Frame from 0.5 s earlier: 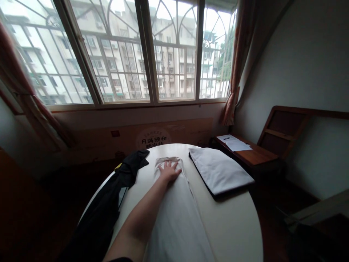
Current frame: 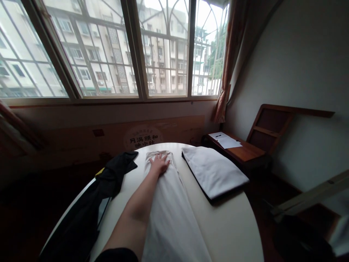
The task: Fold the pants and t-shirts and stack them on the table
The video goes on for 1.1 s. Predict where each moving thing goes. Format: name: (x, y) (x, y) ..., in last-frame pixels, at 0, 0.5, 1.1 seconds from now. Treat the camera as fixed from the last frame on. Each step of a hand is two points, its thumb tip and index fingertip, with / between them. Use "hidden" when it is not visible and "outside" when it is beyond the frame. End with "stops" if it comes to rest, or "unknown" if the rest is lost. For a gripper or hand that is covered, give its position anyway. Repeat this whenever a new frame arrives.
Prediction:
light grey pants: (172, 211) (171, 250) (173, 252)
left hand: (170, 160)/(167, 156) (177, 183)/(177, 178) outside

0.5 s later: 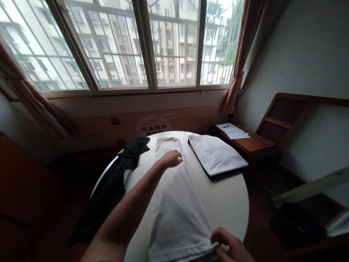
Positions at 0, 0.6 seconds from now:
left hand: (181, 161)/(181, 158) (195, 256)/(204, 234)
right hand: (216, 251)/(210, 246) (212, 245)/(208, 240)

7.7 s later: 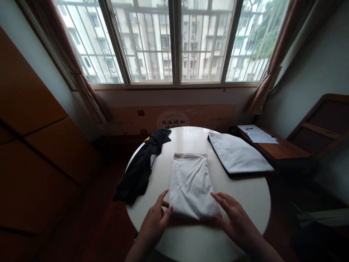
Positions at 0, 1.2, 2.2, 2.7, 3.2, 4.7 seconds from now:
light grey pants: (192, 186) (195, 194) (187, 188) (191, 190) (192, 190) (192, 187)
left hand: (171, 207)/(169, 192) (193, 203)/(186, 185) (189, 164)/(186, 156) (184, 168)/(182, 160) (185, 178)/(182, 167) (179, 158)/(176, 150)
right hand: (216, 215)/(212, 195) (188, 179)/(188, 166) (190, 200)/(191, 182) (192, 166)/(193, 156) (193, 177)/(195, 165) (202, 166)/(204, 157)

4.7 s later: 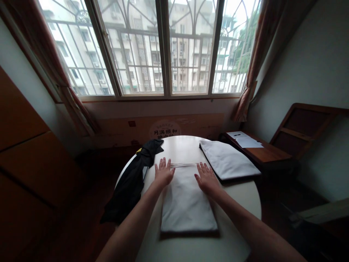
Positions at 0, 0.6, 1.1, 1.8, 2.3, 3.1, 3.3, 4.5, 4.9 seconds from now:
light grey pants: (187, 198) (187, 196) (188, 215) (189, 228) (190, 224) (258, 215) (246, 170) (229, 157) (228, 157)
left hand: (173, 168)/(170, 160) (161, 231)/(171, 227) (166, 252)/(169, 255) outside/(176, 249) unknown
right hand: (196, 175)/(198, 165) (210, 232)/(199, 217) (224, 257)/(217, 257) outside outside (290, 183)/(277, 170) (269, 133)/(260, 131) (256, 163)/(251, 165) (218, 163)/(216, 154)

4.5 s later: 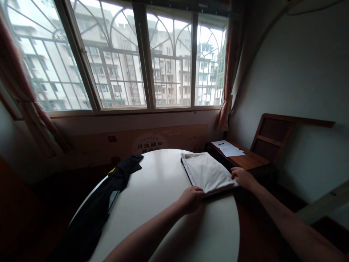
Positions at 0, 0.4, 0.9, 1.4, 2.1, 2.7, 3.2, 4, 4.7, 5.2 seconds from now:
black t-shirt: (90, 226) (90, 226) (90, 226) (90, 226) (90, 226) (90, 226) (76, 242) (99, 258) (135, 249) (129, 256)
left hand: (201, 198)/(208, 200) (192, 223)/(202, 224) (156, 204)/(157, 208) (155, 201)/(156, 207) (155, 201)/(157, 206) (143, 197)/(145, 191) (121, 201)/(122, 196) (155, 232)/(168, 210) (148, 200)/(151, 196) (142, 193)/(144, 194)
right hand: (235, 176)/(231, 179) (199, 180)/(196, 170) (166, 186)/(169, 178) (164, 191)/(166, 182) (165, 192)/(165, 185) (163, 195)/(162, 189) (164, 197)/(163, 191) unknown

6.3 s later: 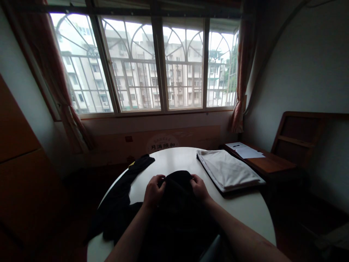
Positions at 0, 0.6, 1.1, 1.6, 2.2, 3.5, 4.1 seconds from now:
black t-shirt: (177, 217) (178, 218) (178, 218) (179, 221) (176, 208) (161, 136) hidden
left hand: (165, 182)/(165, 178) (163, 181)/(163, 179) (162, 182)/(163, 179) (162, 185)/(161, 186) (165, 181)/(166, 186) unknown
right hand: (189, 179)/(187, 179) (195, 175)/(194, 177) (196, 176)/(195, 177) (200, 170)/(199, 173) (202, 175)/(198, 167) (250, 69)/(241, 81) unknown

